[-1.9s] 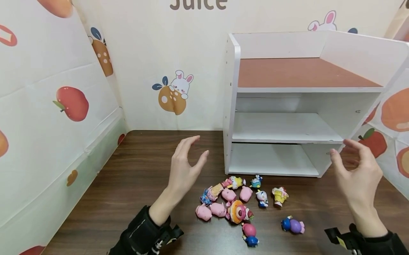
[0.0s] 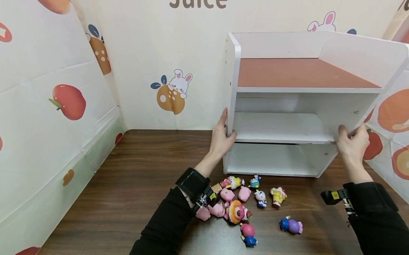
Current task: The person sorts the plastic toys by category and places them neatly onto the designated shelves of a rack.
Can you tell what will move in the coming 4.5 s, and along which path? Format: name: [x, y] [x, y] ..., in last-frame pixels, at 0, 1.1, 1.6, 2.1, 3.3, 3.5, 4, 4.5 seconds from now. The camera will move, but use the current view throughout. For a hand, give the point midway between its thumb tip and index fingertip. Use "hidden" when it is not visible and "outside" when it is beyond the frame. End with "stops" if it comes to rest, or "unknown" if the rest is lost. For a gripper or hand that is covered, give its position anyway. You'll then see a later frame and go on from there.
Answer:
white three-tier shelf rack: [289, 105] [274, 107] [255, 107] [240, 107] [236, 107] stops
left hand: [230, 119] [216, 120] [197, 123] [184, 126] [180, 123] stops
right hand: [351, 121] [337, 123] [314, 125] [298, 124] [291, 125] [289, 130] [294, 145] [271, 184]

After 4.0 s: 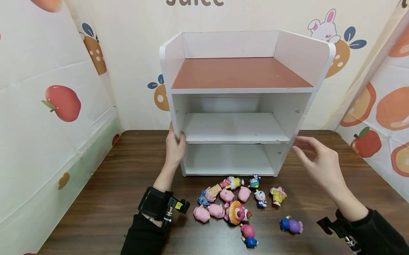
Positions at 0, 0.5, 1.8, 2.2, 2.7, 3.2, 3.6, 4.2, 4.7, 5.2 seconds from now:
blue Doraemon figure with pink hat: [249, 235] [249, 235] [249, 235] [249, 234] [255, 225] [263, 222] stops
right hand: [296, 144] [274, 183] [247, 242] [247, 241] [253, 228] [259, 226] [261, 224] [261, 228] [264, 229] [265, 231]

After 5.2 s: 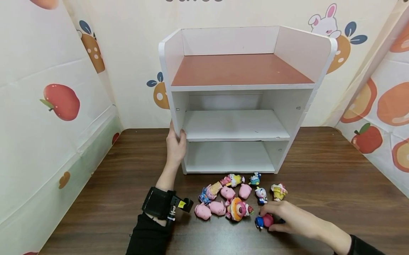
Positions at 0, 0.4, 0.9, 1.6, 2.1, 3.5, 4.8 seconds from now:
blue Doraemon figure with pink hat: [265, 221] [266, 219] [266, 215] [263, 211] [263, 213] [272, 195] [299, 82]
right hand: [266, 228] [266, 224] [264, 219] [259, 215] [263, 218] [268, 193] [301, 82]

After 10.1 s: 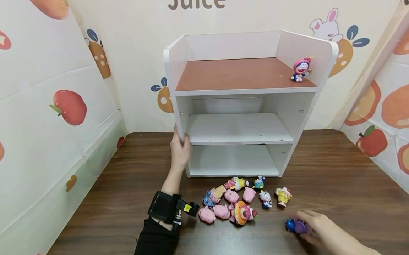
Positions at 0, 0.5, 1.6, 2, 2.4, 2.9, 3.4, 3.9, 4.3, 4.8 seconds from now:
blue Doraemon figure with purple hat: [297, 227] [285, 220] [280, 212] [280, 213] [279, 211] [278, 209] [278, 210] [278, 208] [280, 189] [281, 150]
right hand: [297, 230] [285, 224] [279, 212] [279, 215] [277, 213] [275, 212] [278, 215] [278, 210] [280, 191] [282, 153]

